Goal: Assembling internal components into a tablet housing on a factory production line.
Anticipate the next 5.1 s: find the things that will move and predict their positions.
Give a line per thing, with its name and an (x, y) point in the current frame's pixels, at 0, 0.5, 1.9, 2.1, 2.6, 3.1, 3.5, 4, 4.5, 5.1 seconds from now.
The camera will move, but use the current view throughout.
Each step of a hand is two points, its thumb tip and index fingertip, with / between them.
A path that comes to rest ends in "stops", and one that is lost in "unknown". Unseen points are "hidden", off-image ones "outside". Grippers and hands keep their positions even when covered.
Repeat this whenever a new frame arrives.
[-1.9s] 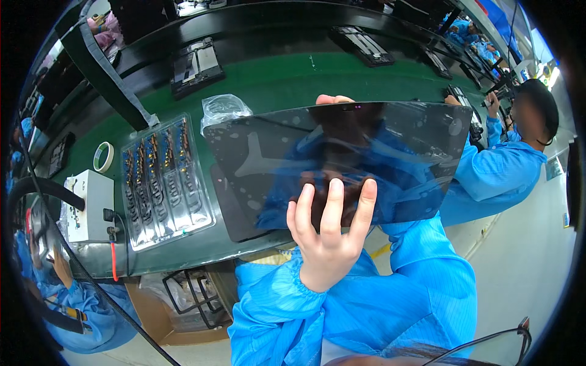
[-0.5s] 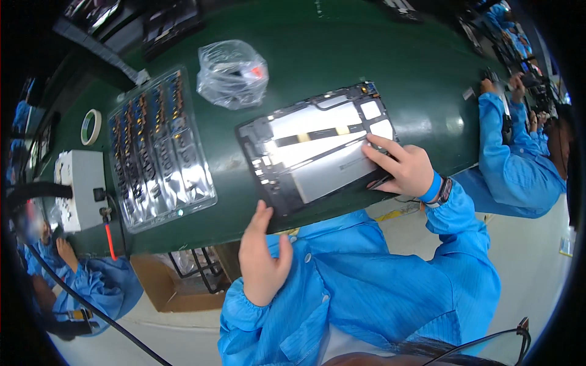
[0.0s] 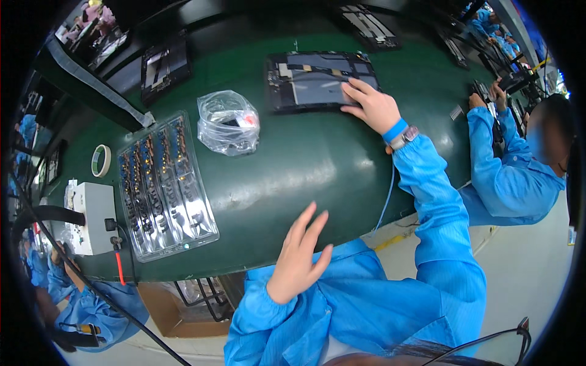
open tablet housing with screen: (320, 81) (263, 42) (151, 84) stops
open tablet housing with screen: (368, 26) (368, 26) (340, 94) (327, 128) (312, 144) (292, 193) (284, 197) stops
black rectangular pad: (320, 90) (264, 50) hidden hidden hidden hidden hidden hidden hidden hidden
black tweezers: hidden hidden hidden hidden (378, 97) (377, 198) (281, 75) (256, 110) (256, 113) (270, 165)
tiny black part: hidden hidden hidden hidden hidden hidden hidden hidden (234, 131) (211, 183)
left hand: (328, 247)/(323, 211) (307, 264)/(307, 239) (299, 251)/(305, 237) (271, 249)/(276, 234) (327, 238)/(302, 205) (258, 255)/(232, 222) (252, 156)/(235, 133) (258, 162)/(240, 143) (256, 160)/(242, 140) (205, 213)/(206, 167)
right hand: (346, 107)/(344, 85) (279, 60)/(282, 49) (356, 156)/(357, 145) (323, 227)/(302, 212) (365, 103)/(361, 95) (372, 212)/(373, 187) (241, 80)/(238, 98) (243, 127)/(238, 119) (245, 129)/(240, 122) (248, 186)/(230, 168)

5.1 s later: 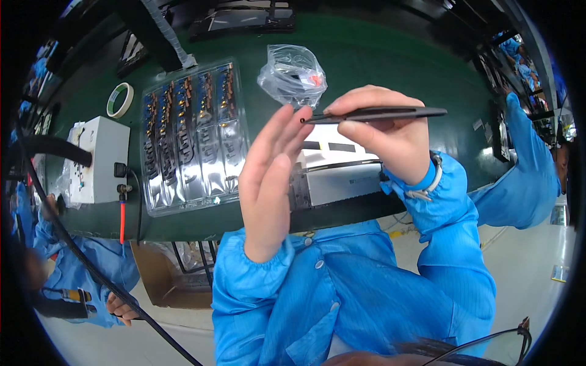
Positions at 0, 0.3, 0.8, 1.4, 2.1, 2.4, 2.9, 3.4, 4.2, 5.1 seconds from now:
black tweezers: (375, 114) (356, 162) (254, 242) (117, 289) (180, 271) (404, 131) (371, 108) (376, 113) (379, 114) (455, 188)
tiny black part: (302, 120) (272, 166) (190, 261) hidden hidden hidden (332, 117) (333, 118) hidden hidden
left hand: (289, 151)/(286, 107) (269, 217)/(268, 149) (187, 284)/(160, 226) (121, 306)/(109, 291) (121, 290)/(109, 262) (323, 152)/(326, 130) (327, 125)/(330, 114) (332, 138)/(336, 113) (326, 135)/(326, 100) (177, 112)/(174, 104)
right hand: (344, 132)/(332, 108) (316, 180)/(303, 152) (225, 267)/(206, 253) (113, 303)/(110, 297) (168, 294)/(157, 281) (379, 138)/(373, 126) (353, 118)/(349, 109) (358, 123)/(354, 111) (362, 121)/(356, 111) (433, 180)/(428, 183)

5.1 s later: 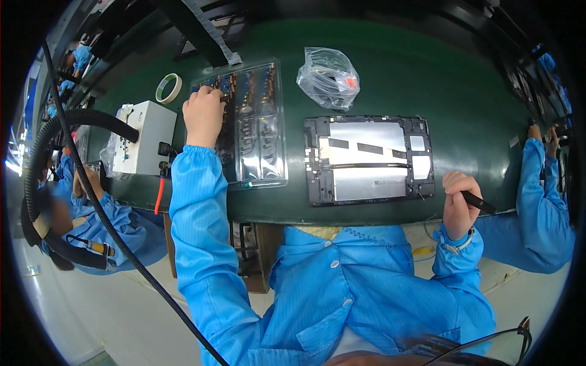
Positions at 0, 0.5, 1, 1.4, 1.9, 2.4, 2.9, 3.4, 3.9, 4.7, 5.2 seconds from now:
black tweezers: (476, 201) (443, 205) (382, 186) (373, 223) (358, 229) (371, 213) (367, 214) (383, 206) (374, 236) (435, 213) (420, 129)
black curved flex cable: (220, 102) (209, 112) (351, 166) (352, 173) (339, 187) (334, 187) (338, 188) (342, 189) (332, 186) (392, 185) (406, 123)
yellowish adhesive backing strip: hidden hidden (352, 168) (352, 175) (339, 187) (191, 237) hidden hidden hidden hidden hidden
left hand: (221, 104)/(219, 97) (195, 119)/(196, 105) (342, 234)/(348, 232) (341, 200)/(346, 187) (323, 194)/(338, 189) (190, 245)/(186, 242) (246, 211)/(251, 194) (326, 184)/(320, 166) (323, 183)/(321, 175) (245, 190)/(246, 184) (317, 151)/(342, 127)
right hand: (454, 190)/(449, 193) (413, 196)/(407, 200) (351, 197)/(341, 189) (352, 209)/(351, 192) (349, 214)/(344, 196) (348, 214)/(339, 199) (342, 216)/(333, 203) (349, 210)/(344, 179) (334, 205)/(337, 188) (403, 187)/(404, 181) (418, 116)/(415, 109)

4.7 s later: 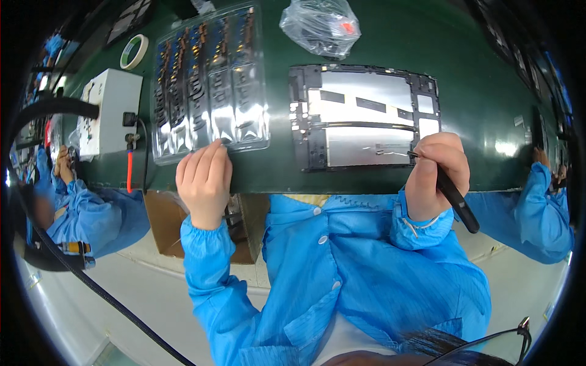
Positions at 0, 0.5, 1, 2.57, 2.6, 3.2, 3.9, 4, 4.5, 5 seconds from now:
open tablet housing with screen: (364, 117) (364, 117) (364, 117) (364, 117) (364, 117) (364, 117) (364, 117) (364, 117) (366, 122) (365, 149)
black tweezers: (453, 195) (432, 88) (378, 105) (438, 96) (436, 96) (427, 89) (399, 94) (394, 95) (398, 76) (384, 106)
black curved flex cable: (403, 154) (416, 79) (373, 70) (398, 84) (398, 84) (403, 85) (382, 82) (379, 82) (382, 83) hidden
left hand: (221, 155)/(221, 148) (306, 105)/(339, 76) (343, 71)/(372, 38) (348, 91)/(369, 80) (350, 91)/(369, 80) (367, 93)/(381, 87) (358, 209)/(382, 200) (356, 214)/(375, 211) (348, 197)/(364, 172) (371, 191)/(373, 173)
right hand: (415, 157)/(419, 150) (430, 73)/(427, 65) (388, 91)/(379, 76) (434, 97)/(432, 81) (434, 99)/(431, 81) (429, 93)/(427, 80) (407, 82)/(381, 62) (401, 86)/(376, 67) (405, 83)/(378, 58) (391, 110)/(371, 92)

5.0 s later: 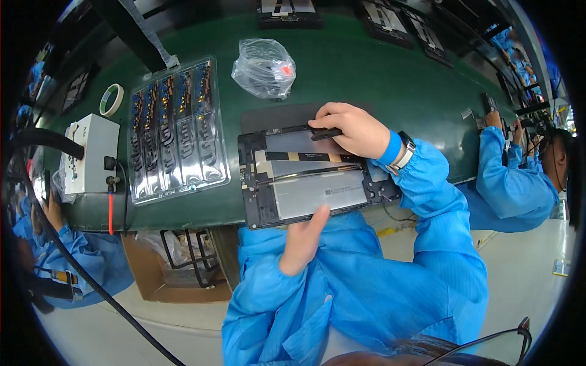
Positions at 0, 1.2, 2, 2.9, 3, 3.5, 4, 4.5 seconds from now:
open tablet housing with screen: (313, 174) (416, 145) (312, 158) outside outside (115, 49) stops
open tablet housing with screen: (385, 21) (385, 21) (385, 21) (385, 21) (385, 21) (385, 21) (385, 21) outside
black rectangular pad: (293, 124) (293, 124) (311, 168) outside hidden hidden hidden hidden
black tweezers: (325, 134) hidden (386, 119) hidden hidden hidden (226, 24) (266, 22)
left hand: (325, 209)/(325, 194) (379, 188)/(389, 134) (262, 213)/(243, 194) (364, 208)/(372, 163) (363, 196)/(365, 150) (359, 186)/(353, 146) (358, 197)/(377, 161) (354, 211)/(388, 181)
right hand: (332, 136)/(312, 124) (370, 82)/(368, 48) (387, 123)/(373, 98) outside outside (173, 29)/(180, 33) (225, 34)/(227, 15) (343, 40)/(344, 20)

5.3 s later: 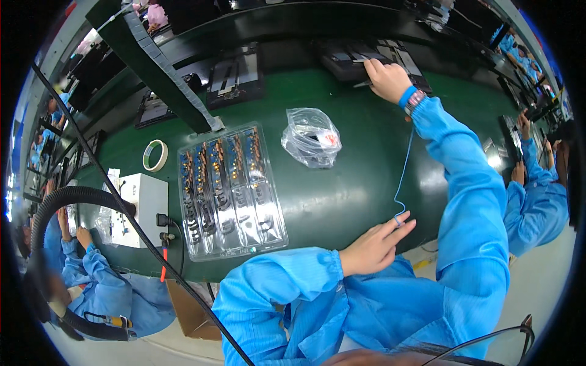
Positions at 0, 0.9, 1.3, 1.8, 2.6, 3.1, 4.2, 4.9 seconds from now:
open tablet housing with screen: (350, 59) (371, 157) (358, 207) (353, 209) stops
black tweezers: (363, 84) (393, 108) (427, 208) (432, 195) (330, 135) (332, 132) (361, 251) (173, 298)
tiny black part: hidden hidden hidden hidden hidden (308, 144) (309, 263) (162, 318)
left hand: (390, 247)/(412, 220) (386, 251)/(386, 231) (344, 276)/(323, 240) (332, 179)/(323, 146) (334, 180)/(321, 156) (332, 177)/(320, 155) (274, 229)/(294, 188) (166, 319)/(157, 306)
right hand: (375, 82)/(369, 66) (387, 109)/(386, 97) (420, 217)/(420, 192) (448, 173)/(408, 172) (320, 146)/(313, 139) (320, 145)/(314, 137) (334, 266)/(322, 258) (163, 307)/(162, 308)

